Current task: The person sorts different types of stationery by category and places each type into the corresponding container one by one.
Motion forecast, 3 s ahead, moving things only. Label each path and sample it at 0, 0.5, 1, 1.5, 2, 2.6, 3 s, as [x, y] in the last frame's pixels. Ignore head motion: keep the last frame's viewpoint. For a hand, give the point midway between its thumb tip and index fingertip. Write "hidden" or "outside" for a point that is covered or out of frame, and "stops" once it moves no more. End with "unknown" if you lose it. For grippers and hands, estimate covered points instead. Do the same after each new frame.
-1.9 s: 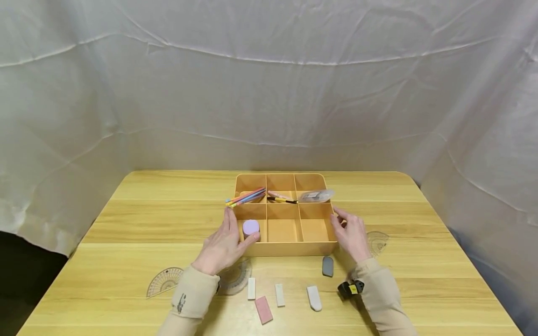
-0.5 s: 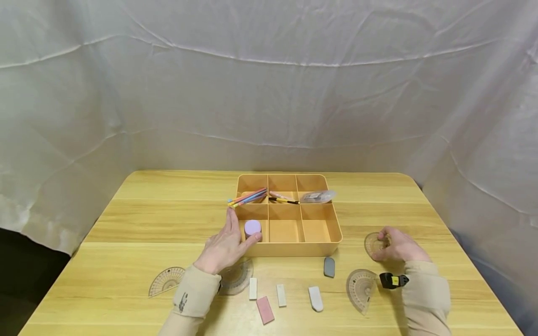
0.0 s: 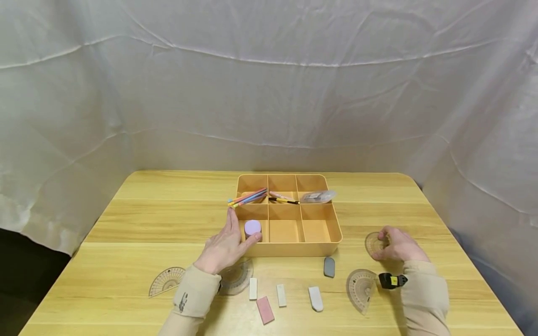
clear plastic protractor: [376, 244] [375, 244] [374, 243] [371, 243] [369, 240] [364, 219] [329, 209]
right hand: [377, 249] [376, 247] [374, 248] [371, 246] [369, 236] [363, 214] [333, 207]

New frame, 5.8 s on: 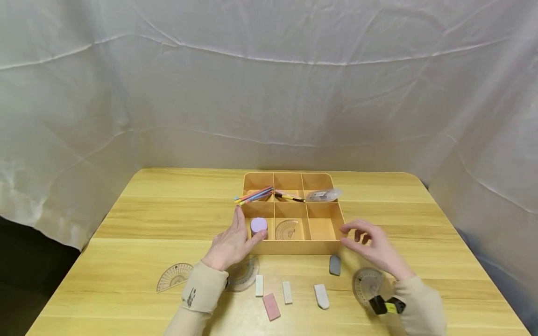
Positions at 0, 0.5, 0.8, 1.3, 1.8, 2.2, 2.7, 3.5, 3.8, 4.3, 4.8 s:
clear plastic protractor: [367, 287] [367, 287] [366, 287] [363, 252] [363, 247] [365, 247] [365, 247] [364, 245] [365, 234] [364, 220] [339, 211]

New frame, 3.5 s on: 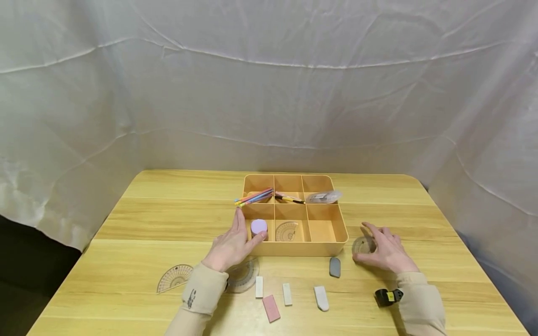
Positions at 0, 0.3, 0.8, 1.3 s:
clear plastic protractor: [364, 247] [365, 236] [363, 222] [339, 213]
right hand: [359, 240] [360, 227] [360, 213] [336, 204]

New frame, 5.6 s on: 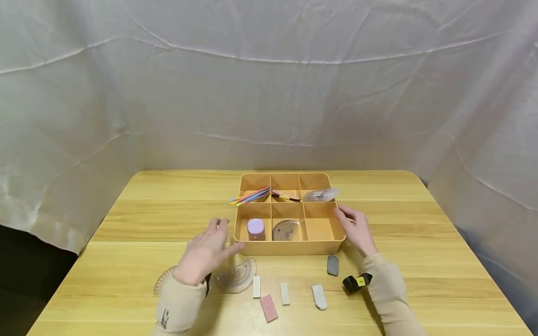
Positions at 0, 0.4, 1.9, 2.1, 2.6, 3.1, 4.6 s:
clear plastic protractor: [237, 277] [237, 277] [238, 273] [239, 272] [238, 270] [236, 267] [221, 243]
left hand: [238, 233] [240, 261] [233, 271] [241, 272] [239, 273] [234, 272] [228, 254]

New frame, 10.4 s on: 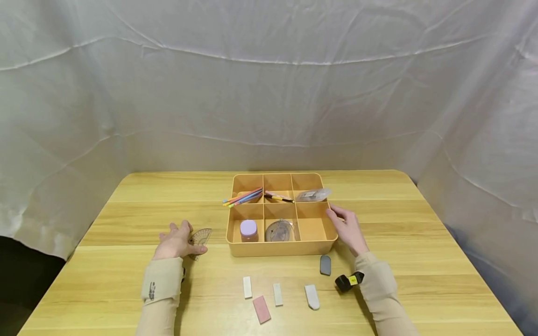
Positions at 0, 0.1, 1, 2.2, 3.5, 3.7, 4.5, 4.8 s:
clear plastic protractor: [198, 238] [197, 237] [199, 237] [201, 236] [205, 231] [206, 228] [214, 218] [226, 215]
left hand: [200, 242] [199, 242] [199, 240] [202, 238] [208, 234] [208, 231] [216, 217] [228, 214]

